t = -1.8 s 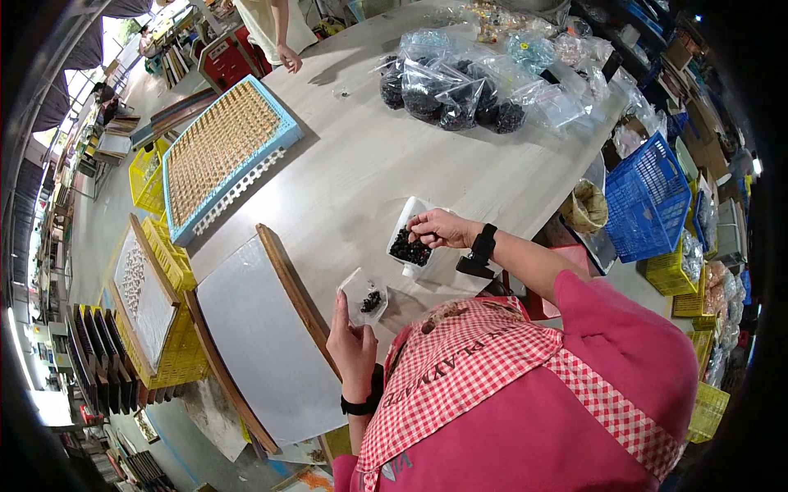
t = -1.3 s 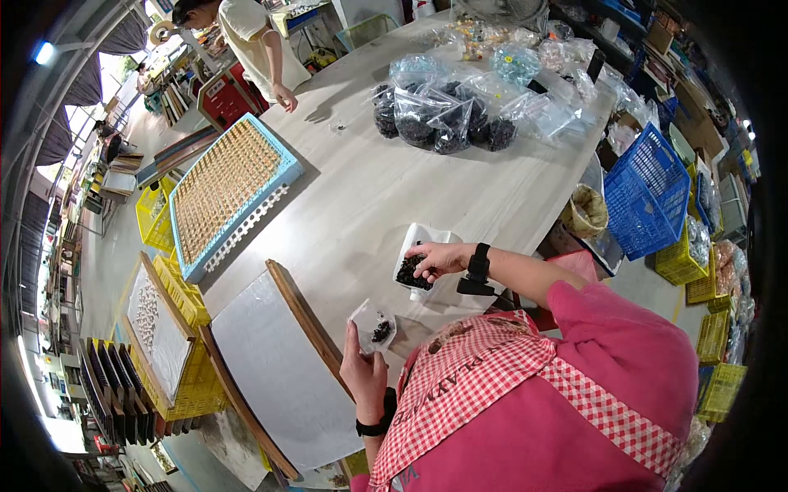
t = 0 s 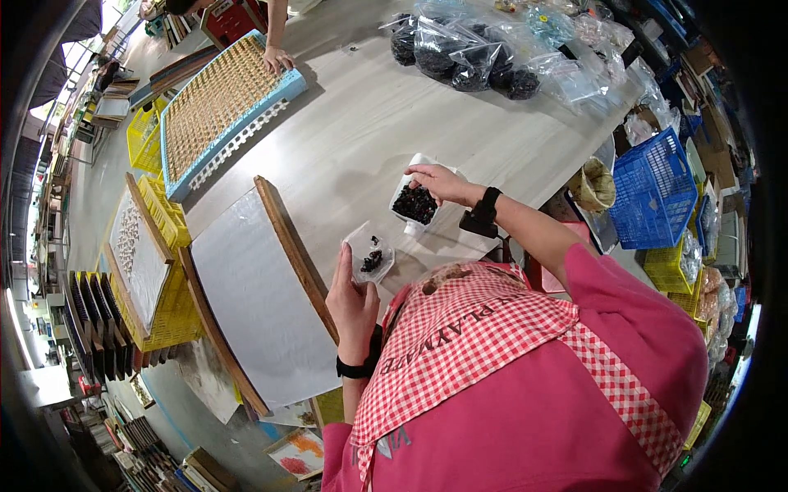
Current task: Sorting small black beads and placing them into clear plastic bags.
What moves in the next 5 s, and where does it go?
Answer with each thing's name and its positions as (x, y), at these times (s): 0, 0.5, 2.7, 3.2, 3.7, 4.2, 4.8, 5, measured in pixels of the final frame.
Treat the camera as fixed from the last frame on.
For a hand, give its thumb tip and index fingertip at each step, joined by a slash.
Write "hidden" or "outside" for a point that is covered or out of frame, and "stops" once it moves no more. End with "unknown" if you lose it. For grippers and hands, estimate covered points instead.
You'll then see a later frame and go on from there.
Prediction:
clear zip bag with red stripe: (368, 253) (375, 250) (344, 246) (345, 244) (334, 252) (324, 265) (328, 273) (328, 273)
handful of small black beads: hidden hidden hidden hidden (390, 239) (444, 204) (436, 200) (437, 194)
left hand: (360, 285)/(344, 246) (366, 279)/(349, 239) (321, 257)/(330, 241) (317, 253)/(329, 234) (315, 264)/(318, 249) (302, 279)/(304, 261) stops
right hand: (414, 180)/(406, 174) (403, 205)/(388, 210) (325, 250)/(326, 248) (325, 250)/(323, 259) (364, 234)/(375, 249) (419, 196)/(435, 211) (415, 191)/(427, 208) (420, 179)/(419, 197)

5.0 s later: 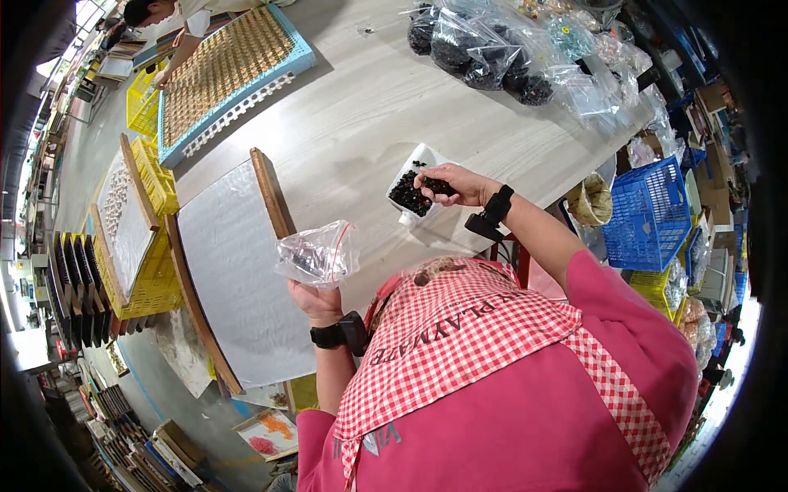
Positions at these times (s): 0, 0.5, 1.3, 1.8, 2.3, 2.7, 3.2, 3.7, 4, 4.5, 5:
right hand: (423, 170)/(419, 188) (420, 174)/(413, 185) (428, 162)/(415, 170) (425, 166)/(409, 171) (424, 165)/(412, 173) (414, 175)/(405, 176) (419, 171)/(409, 177) (422, 169)/(410, 178) (420, 169)/(407, 175) (425, 165)/(412, 175) (435, 160)/(422, 163)

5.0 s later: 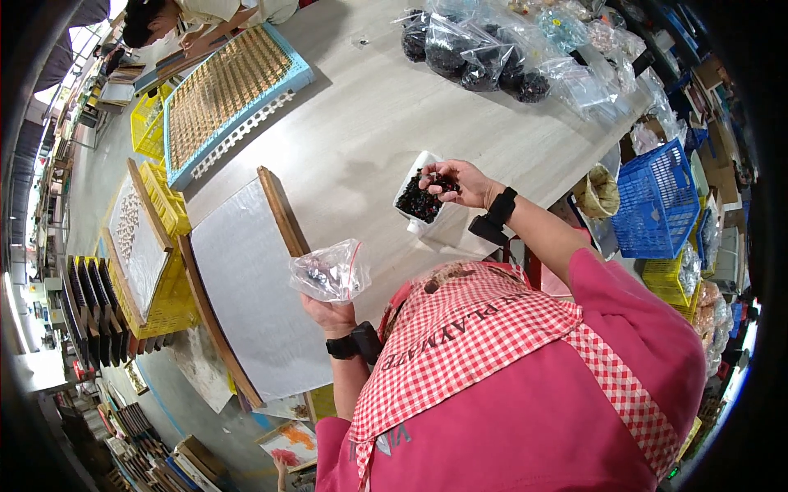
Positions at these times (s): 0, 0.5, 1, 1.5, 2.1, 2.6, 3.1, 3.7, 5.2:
handful of small black beads: (443, 183) (440, 203) (439, 200) (439, 206) (435, 203) (436, 190) (436, 200) stops
left hand: (302, 279)/(307, 263) (309, 277)/(316, 264) (304, 273)/(312, 260) (304, 274)/(313, 260) (304, 273)/(314, 261) (306, 275)/(314, 261) (320, 272)/(320, 261) (310, 274)/(314, 260) (309, 275)/(314, 262)
right hand: (439, 170)/(427, 174) (424, 189)/(422, 202) (425, 197)/(415, 197) (421, 192)/(415, 205) (417, 191)/(421, 202) (428, 179)/(424, 185) (424, 192)/(420, 198) (422, 191)/(416, 199) (420, 189)/(416, 192)

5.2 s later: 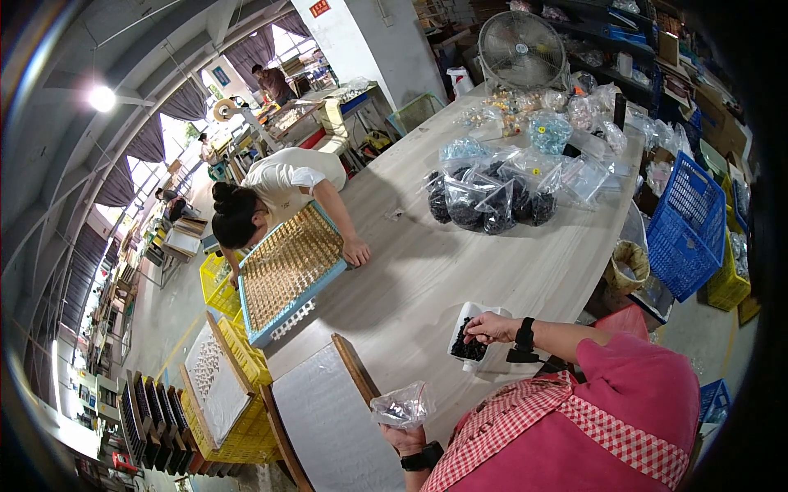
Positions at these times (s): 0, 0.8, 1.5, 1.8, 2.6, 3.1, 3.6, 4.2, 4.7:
clear zip bag with red stripe: (403, 406) (399, 395) (407, 396) (409, 388) (438, 362) (445, 363) (447, 362) (442, 374) (427, 393)
left hand: (382, 414)/(386, 404) (380, 412)/(381, 395) (380, 413)/(383, 394) (384, 409)/(389, 386) (421, 386)/(425, 371) (432, 385)/(429, 372) (437, 390)/(425, 371) (430, 400)/(422, 389) (434, 398)/(423, 389)
right hand: (467, 331)/(465, 335) (474, 318)/(466, 320) (479, 322)/(461, 316) (476, 329)/(461, 330) (451, 356)/(436, 348) (462, 368)/(445, 355) (459, 365)/(440, 352) (447, 389)/(429, 382) (451, 405)/(444, 403)

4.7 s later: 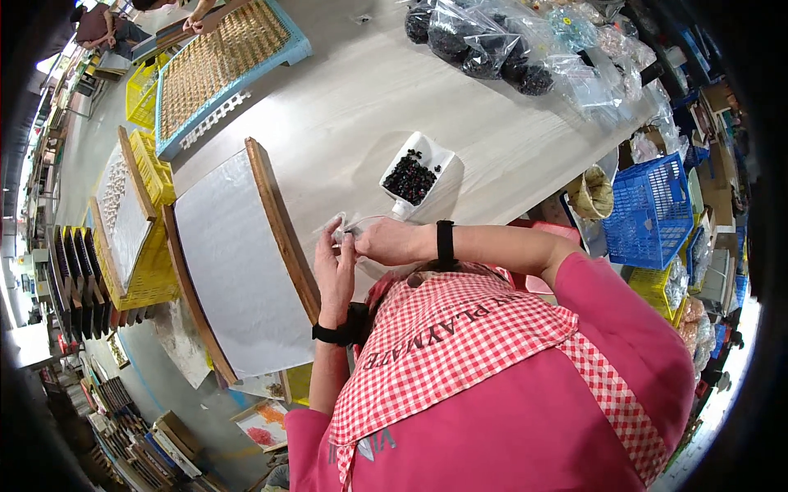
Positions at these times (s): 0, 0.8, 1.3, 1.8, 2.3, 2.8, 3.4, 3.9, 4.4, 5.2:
clear zip bag with red stripe: (345, 231) (350, 218) (347, 199) (366, 191) (369, 178) (363, 173) (363, 169) (365, 173) (361, 168) (374, 170)
white plastic scoop tray: (416, 173) (415, 169) (413, 154) (431, 168) (432, 162) (422, 152) (418, 144) (401, 133) (457, 120) (485, 108)
left hand: (351, 239)/(340, 224) (316, 215)/(322, 201) (320, 197)/(325, 169) (350, 183)/(359, 149) (356, 171)/(365, 137) (364, 162)/(365, 127) (362, 157)/(361, 119) (363, 155)/(356, 125) (326, 162)/(346, 149) (340, 168)/(331, 168)
right hand: (371, 253)/(362, 249) (417, 192)/(415, 195) (460, 169)/(448, 156) (484, 148)/(463, 138) (480, 136)/(460, 125) (474, 121)/(457, 114) (462, 106)/(446, 98) (417, 99)/(425, 95) (485, 114)/(481, 118) (419, 142)/(415, 139)

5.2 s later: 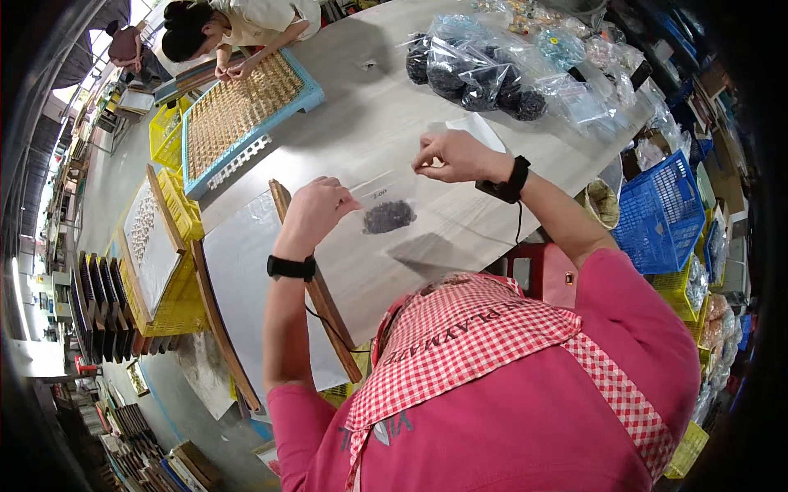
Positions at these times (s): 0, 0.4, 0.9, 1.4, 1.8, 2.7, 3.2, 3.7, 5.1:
clear zip bag with red stripe: (385, 205) (413, 224) (408, 223) (404, 214) (403, 240) (399, 239) (403, 243) (405, 252) (482, 189)
left hand: (355, 205)/(347, 206) (371, 223)/(371, 222) (376, 224)/(377, 220) (372, 229)/(368, 227) (384, 237)/(374, 236) (387, 242)/(382, 241) (387, 251)/(382, 250) (385, 261)/(381, 254) (454, 196)/(454, 194)
right hand: (424, 177)/(420, 174) (432, 181)/(430, 179) (436, 186)/(433, 184) (425, 184)/(411, 174) (388, 235)/(382, 231) (398, 245)/(398, 238) (401, 248)/(399, 242) (411, 245)/(408, 238) (586, 94)/(582, 88)

